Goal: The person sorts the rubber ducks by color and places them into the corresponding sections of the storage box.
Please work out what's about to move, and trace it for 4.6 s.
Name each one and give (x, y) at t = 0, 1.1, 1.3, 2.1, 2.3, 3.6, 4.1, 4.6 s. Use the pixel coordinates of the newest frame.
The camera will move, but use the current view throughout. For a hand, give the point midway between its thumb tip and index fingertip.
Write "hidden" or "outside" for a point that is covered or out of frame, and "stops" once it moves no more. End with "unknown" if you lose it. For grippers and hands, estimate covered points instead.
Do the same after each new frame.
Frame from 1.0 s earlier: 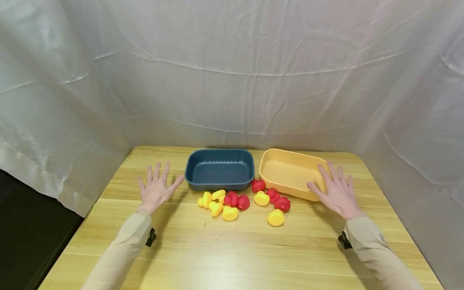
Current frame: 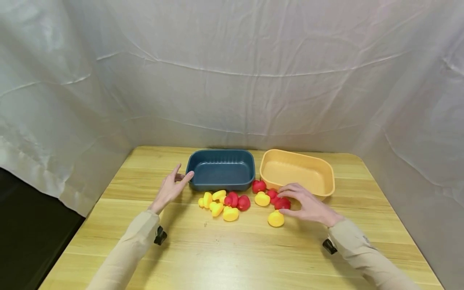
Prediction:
yellow rubber duck: (276, 218) (276, 219) (277, 219) (276, 217) (275, 215) (258, 188) (250, 180) (236, 172)
right hand: (280, 205) (277, 217) (277, 218) (276, 217) (275, 215) (259, 188) (251, 178) (239, 170)

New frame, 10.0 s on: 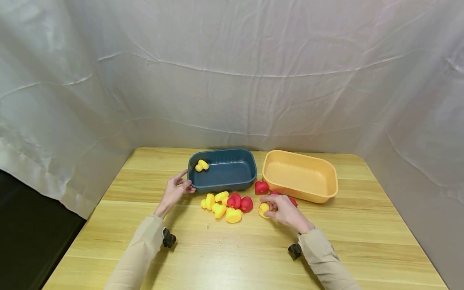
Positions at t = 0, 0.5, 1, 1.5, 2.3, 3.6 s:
yellow rubber duck: (265, 210) (264, 210) (261, 206) (258, 201) (252, 190) (230, 169)
right hand: (263, 208) (263, 208) (260, 203) (260, 198) (254, 186) (231, 165)

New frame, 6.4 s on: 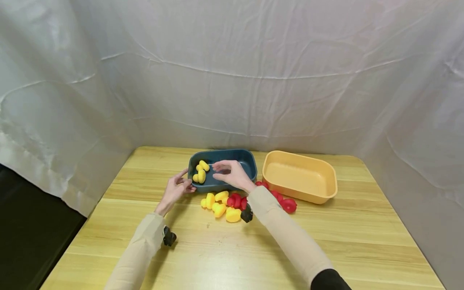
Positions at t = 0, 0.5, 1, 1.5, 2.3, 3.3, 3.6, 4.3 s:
right hand: (214, 172) (233, 196) (232, 207) (232, 209) (235, 214) (235, 221) stops

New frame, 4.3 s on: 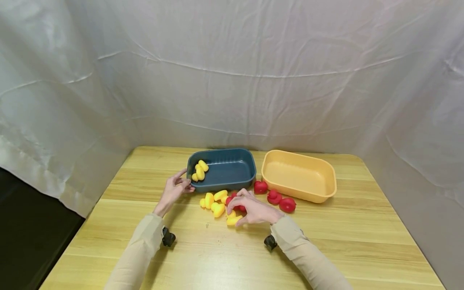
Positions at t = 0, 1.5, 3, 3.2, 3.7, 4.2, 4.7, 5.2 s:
yellow rubber duck: (233, 219) (229, 198) (220, 171) (219, 172) (220, 177) stops
right hand: (233, 222) (229, 196) (218, 171) (218, 171) (216, 171) (219, 186) (222, 206) (223, 207)

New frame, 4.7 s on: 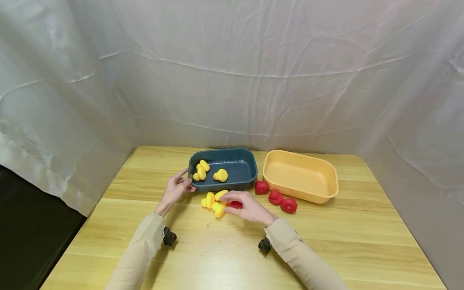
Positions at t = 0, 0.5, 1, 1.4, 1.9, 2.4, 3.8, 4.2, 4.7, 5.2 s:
yellow rubber duck: (218, 209) (218, 209) (218, 210) (217, 209) (223, 214) (223, 214) (221, 205) (221, 198) (226, 187) (234, 173)
right hand: (223, 206) (224, 207) (224, 211) (222, 210) (218, 215) (220, 217) (218, 208) (219, 199) (224, 186) (231, 173)

